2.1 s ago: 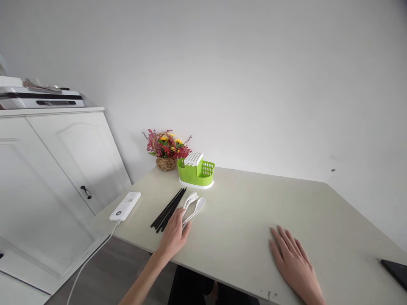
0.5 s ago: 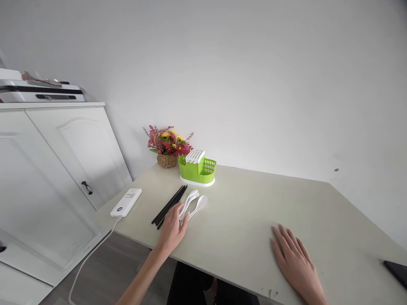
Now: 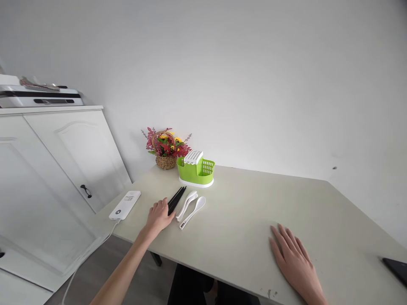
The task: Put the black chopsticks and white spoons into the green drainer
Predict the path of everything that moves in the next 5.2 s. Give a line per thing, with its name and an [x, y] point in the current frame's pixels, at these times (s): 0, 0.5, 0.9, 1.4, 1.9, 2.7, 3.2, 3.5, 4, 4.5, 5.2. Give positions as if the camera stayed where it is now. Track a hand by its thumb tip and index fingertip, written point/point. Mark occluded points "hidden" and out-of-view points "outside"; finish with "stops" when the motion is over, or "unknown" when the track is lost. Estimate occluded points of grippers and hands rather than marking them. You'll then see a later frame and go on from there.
pair of black chopsticks: [172, 202] [171, 203] [172, 202] [172, 203] [172, 201] [192, 197] [230, 215] [231, 214] [230, 218] stops
pair of black chopsticks: [173, 204] [172, 204] [173, 203] [172, 203] [172, 201] [192, 198] [231, 216] [232, 215] [230, 219] [227, 222] [227, 222]
pair of black chopsticks: [174, 205] [172, 205] [173, 204] [173, 204] [173, 202] [192, 198] [231, 217] [233, 216] [231, 220] [227, 225] [227, 225]
white soup spoon: [193, 212] [193, 212] [193, 212] [193, 212] [193, 212] [193, 212] [193, 212] [193, 212] [193, 212] [199, 206] [197, 200]
white soup spoon: [187, 203] [187, 203] [187, 203] [187, 203] [187, 203] [187, 203] [187, 203] [187, 203] [187, 203] [191, 197] [193, 196]
left hand: [172, 211]/[168, 201] [170, 213]/[169, 206] [168, 213]/[169, 208] [169, 213]/[169, 207] [168, 211]/[169, 205] [190, 206]/[189, 206] [223, 233]/[227, 220] [220, 236]/[228, 219] [227, 219]/[221, 216] [196, 209]/[187, 198] [194, 202]/[188, 203]

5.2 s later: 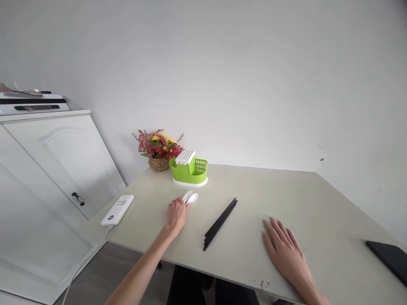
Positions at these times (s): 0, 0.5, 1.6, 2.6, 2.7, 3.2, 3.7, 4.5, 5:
green plastic drainer: [189, 170] [189, 170] [189, 170] [189, 170] [189, 170] [189, 170] [189, 168] [229, 171] [249, 177]
white soup spoon: [191, 201] [191, 199] [255, 213] [262, 219] [262, 220] [260, 221] [254, 233] stops
white soup spoon: [186, 197] [187, 197] [251, 209] [258, 212] [258, 212] [257, 212] [250, 224] stops
left hand: [188, 203]/[182, 204] [188, 202]/[183, 204] [251, 215]/[245, 217] [255, 222]/[253, 221] [255, 223]/[253, 221] [257, 225]/[250, 221] [206, 163]/[199, 156] [237, 174]/[235, 158] [254, 181]/[260, 162]

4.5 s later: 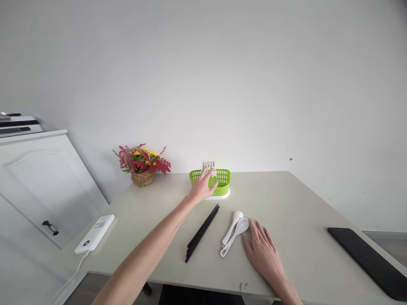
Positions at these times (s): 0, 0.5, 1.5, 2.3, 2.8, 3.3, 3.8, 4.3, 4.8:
green plastic drainer: [211, 181] [227, 185] [225, 188] stops
pair of black chopsticks: [203, 229] [203, 229] [201, 230] [202, 221] [193, 214] [194, 212] [189, 216] stops
left hand: [216, 184]/[213, 169] [230, 189]/[233, 170] [192, 239]/[190, 241] [195, 233]/[191, 236] [186, 225]/[181, 233] [187, 229]/[189, 233] [187, 231]/[188, 234] stops
right hand: [245, 236]/[248, 221] [246, 236]/[249, 221] [247, 239]/[251, 223] [248, 241]/[251, 225] [250, 240]/[254, 224] [196, 209]/[199, 200] [177, 201]/[184, 209] [176, 202]/[182, 211] [173, 201]/[181, 208]

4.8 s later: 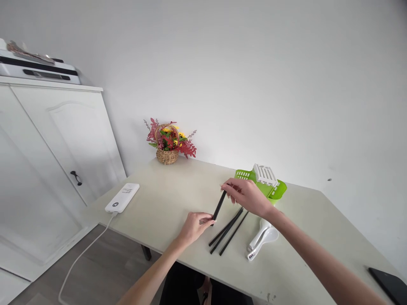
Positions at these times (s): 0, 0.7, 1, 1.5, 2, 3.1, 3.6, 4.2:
pair of black chopsticks: [219, 205] [255, 153] [252, 163] [249, 168] [253, 166] stops
pair of black chopsticks: [226, 230] [226, 230] [226, 230] [226, 230] [226, 230] [223, 216] [221, 209] [231, 202]
left hand: [216, 221]/[216, 223] [212, 218]/[214, 221] [212, 217]/[214, 223] [213, 218]/[215, 224] [216, 220]/[215, 226] [212, 228]/[216, 232] [212, 215]/[213, 220] [228, 215]/[227, 217]
right hand: [221, 186]/[225, 196] [275, 134]/[273, 143] [259, 144]/[262, 153] [254, 151]/[258, 152] [252, 174]/[248, 173] [259, 197]/[250, 194] [260, 199]/[254, 199] [239, 184]/[246, 193]

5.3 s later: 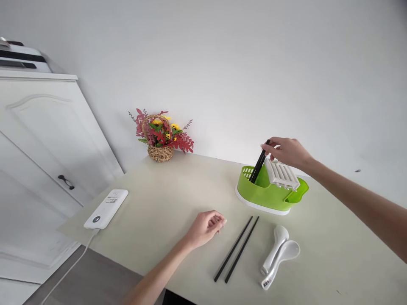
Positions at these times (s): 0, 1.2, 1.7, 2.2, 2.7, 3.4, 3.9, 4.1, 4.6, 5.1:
pair of black chopsticks: [238, 249] [242, 229] [244, 225] [242, 228] [236, 237] [234, 235] [266, 182] [286, 138] [258, 165] [263, 161]
left hand: [226, 221]/[225, 225] [236, 250]/[235, 256] [246, 236]/[243, 234] [237, 241]/[237, 243] [235, 249]/[234, 247] [231, 256]/[230, 252] [225, 247]/[228, 254] [225, 244]/[226, 255] stops
right hand: [260, 146]/[266, 153] [281, 202]/[283, 209] [276, 201]/[267, 185] [256, 222]/[252, 216] [249, 226]/[247, 230] [243, 228]/[250, 237] [314, 148]/[311, 158] [330, 103]/[333, 117] [260, 148]/[264, 153] [270, 160]/[268, 163]

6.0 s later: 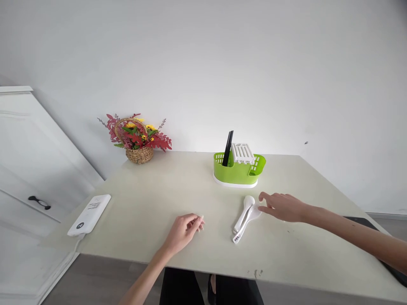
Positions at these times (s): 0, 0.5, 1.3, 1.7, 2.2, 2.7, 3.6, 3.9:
white soup spoon: [247, 222] [248, 223] [226, 151] [227, 162] stops
right hand: [260, 206]/[260, 205] [255, 210]/[262, 216] [237, 147]/[236, 147] [233, 162]/[229, 164] [242, 178]/[233, 179] [261, 201]/[243, 202] [249, 204]/[249, 210] [251, 205]/[252, 210]

